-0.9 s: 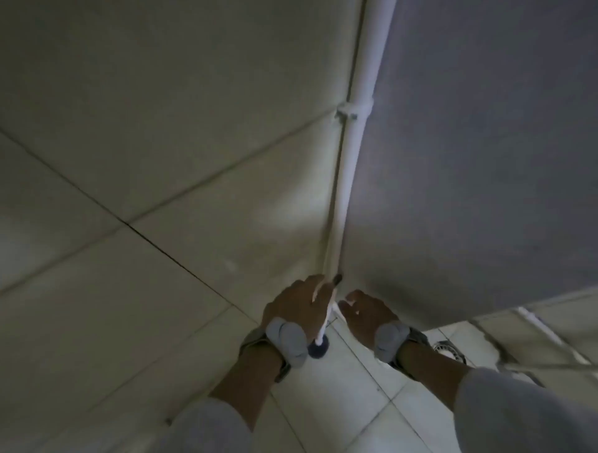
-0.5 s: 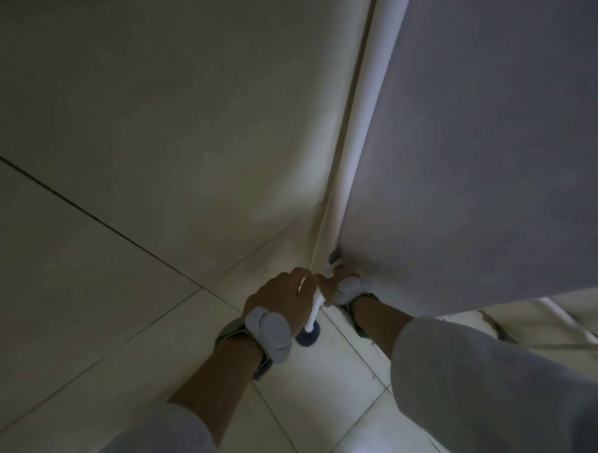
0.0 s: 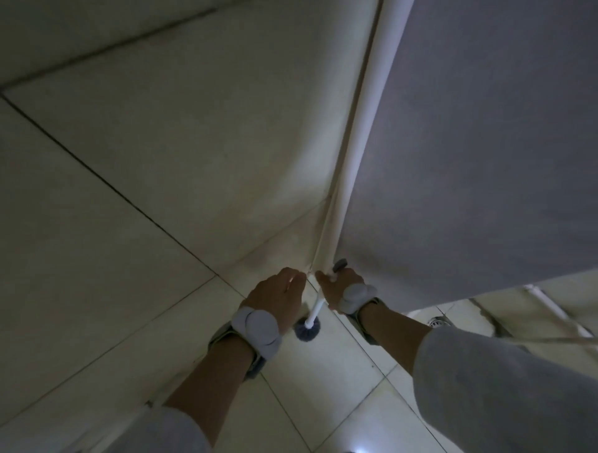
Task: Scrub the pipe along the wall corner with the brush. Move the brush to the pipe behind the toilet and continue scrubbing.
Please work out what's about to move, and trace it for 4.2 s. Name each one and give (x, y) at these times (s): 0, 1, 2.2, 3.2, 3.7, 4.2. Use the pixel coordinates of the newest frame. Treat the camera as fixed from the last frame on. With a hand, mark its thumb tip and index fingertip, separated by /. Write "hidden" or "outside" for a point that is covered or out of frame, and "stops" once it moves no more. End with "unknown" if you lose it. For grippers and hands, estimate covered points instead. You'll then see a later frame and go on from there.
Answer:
white-handled toilet brush with dark bristles: (320, 302) outside outside outside outside outside
left hand: (300, 275)/(301, 275) outside/(557, 449) outside outside outside outside
right hand: (318, 269)/(330, 288) (528, 436)/outside outside outside outside outside

